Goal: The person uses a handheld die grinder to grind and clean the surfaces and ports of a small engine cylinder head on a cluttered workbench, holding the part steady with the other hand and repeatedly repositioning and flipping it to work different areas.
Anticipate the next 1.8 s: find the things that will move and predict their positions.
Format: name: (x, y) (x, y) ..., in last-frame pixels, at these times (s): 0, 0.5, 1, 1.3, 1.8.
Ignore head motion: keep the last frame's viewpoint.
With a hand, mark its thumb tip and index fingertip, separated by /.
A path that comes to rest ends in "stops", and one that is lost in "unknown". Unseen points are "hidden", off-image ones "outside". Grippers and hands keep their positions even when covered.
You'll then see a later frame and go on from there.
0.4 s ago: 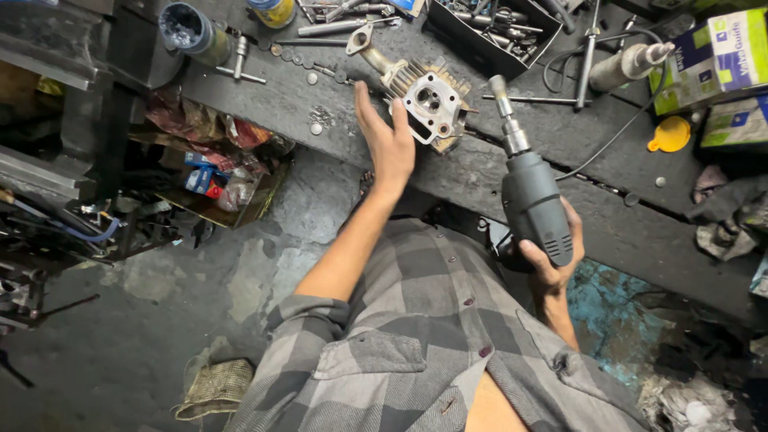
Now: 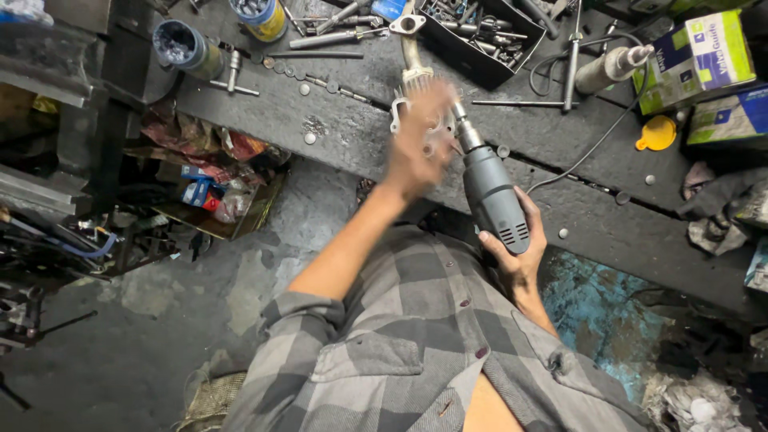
gray handheld die grinder: (491, 190) (478, 186) (473, 180) stops
left hand: (447, 134)/(453, 104) (502, 206)/(500, 185) (496, 199)/(498, 180) (494, 196)/(498, 179) (495, 189)/(497, 177)
right hand: (484, 237)/(518, 193) (484, 237)/(509, 193) (478, 232)/(503, 187) stops

